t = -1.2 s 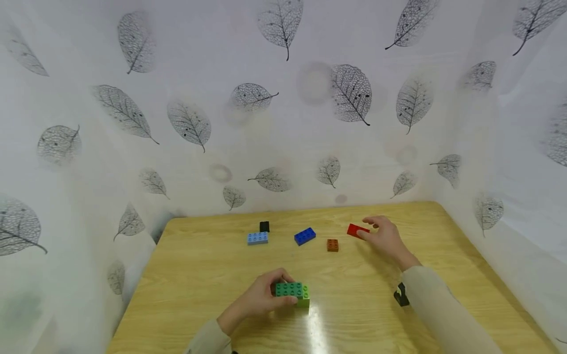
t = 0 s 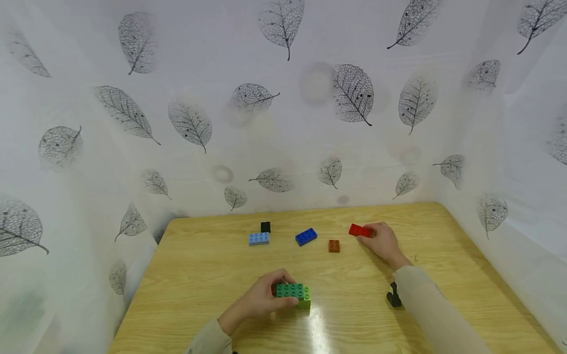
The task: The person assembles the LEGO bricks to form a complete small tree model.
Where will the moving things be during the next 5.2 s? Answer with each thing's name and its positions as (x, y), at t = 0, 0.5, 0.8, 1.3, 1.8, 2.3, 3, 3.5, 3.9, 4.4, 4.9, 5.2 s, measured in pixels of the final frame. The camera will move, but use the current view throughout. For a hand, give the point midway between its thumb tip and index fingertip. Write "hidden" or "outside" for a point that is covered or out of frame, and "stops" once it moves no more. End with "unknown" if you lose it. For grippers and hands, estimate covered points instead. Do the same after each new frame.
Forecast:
red rectangular LEGO brick: (361, 231) (357, 230) (353, 232) (340, 246) (334, 259) (327, 276) (317, 288) stops
right hand: (361, 233) (358, 230) (352, 233) (340, 248) (333, 262) (325, 280) (315, 293) (313, 290) (304, 292) stops

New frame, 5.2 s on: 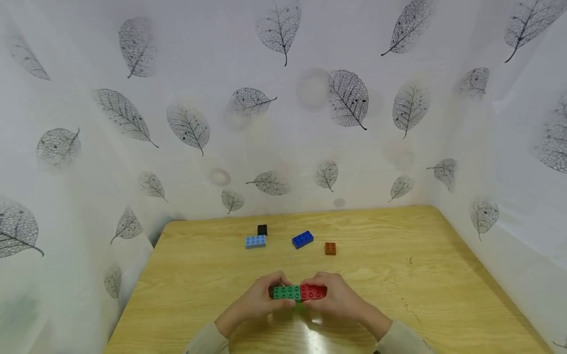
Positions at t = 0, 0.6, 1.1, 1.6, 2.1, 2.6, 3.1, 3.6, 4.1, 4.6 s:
left hand: (292, 297) (292, 297) (292, 297) (284, 280) (261, 251) (249, 243) (250, 241) (251, 244) (253, 245) (260, 245)

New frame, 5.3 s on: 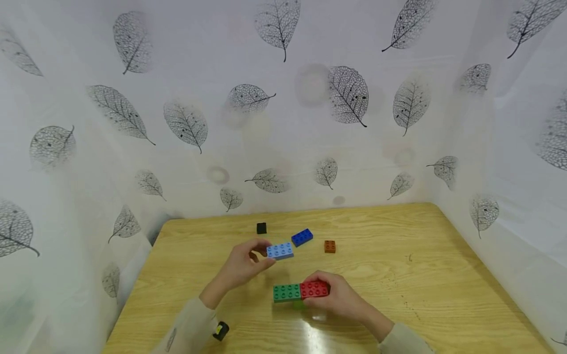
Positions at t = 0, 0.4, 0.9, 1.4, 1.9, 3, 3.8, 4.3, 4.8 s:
light blue rectangular LEGO brick: (280, 252) (291, 267) (295, 282) stops
left hand: (274, 255) (283, 271) (289, 286) (286, 292) stops

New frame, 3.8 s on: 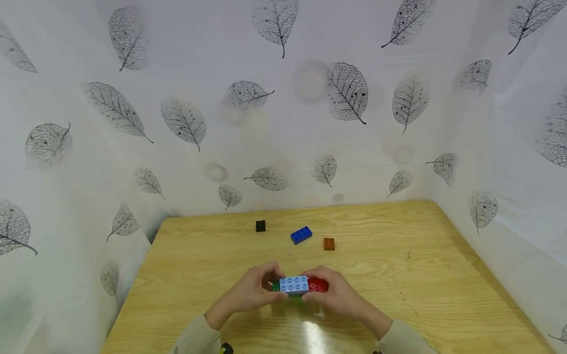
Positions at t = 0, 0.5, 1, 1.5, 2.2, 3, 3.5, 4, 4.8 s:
right hand: (300, 287) (300, 286) (302, 286) (300, 287) (299, 285) (299, 285) (300, 285) (299, 286) (316, 266)

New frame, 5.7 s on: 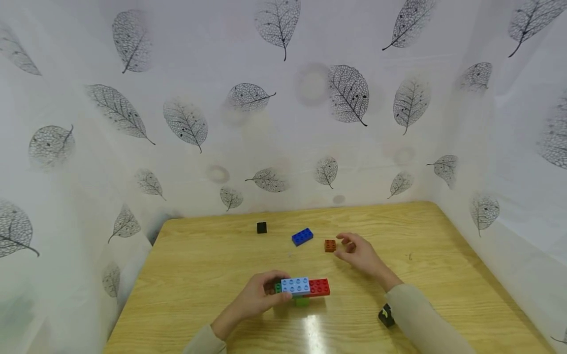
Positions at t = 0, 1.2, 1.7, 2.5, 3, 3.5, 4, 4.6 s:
orange-brown square LEGO brick: (330, 245) (332, 245) (324, 254) (318, 272) (316, 281) stops
right hand: (336, 245) (334, 247) (326, 257) (320, 275) (318, 284) (316, 286) stops

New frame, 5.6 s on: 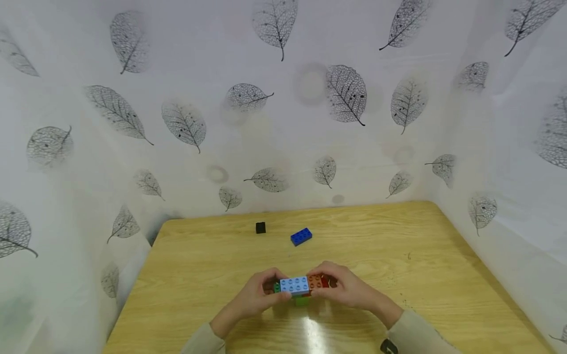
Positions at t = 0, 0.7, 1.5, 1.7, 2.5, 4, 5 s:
right hand: (310, 285) (308, 286) (309, 286) (308, 287) (313, 255) (310, 234) (308, 240)

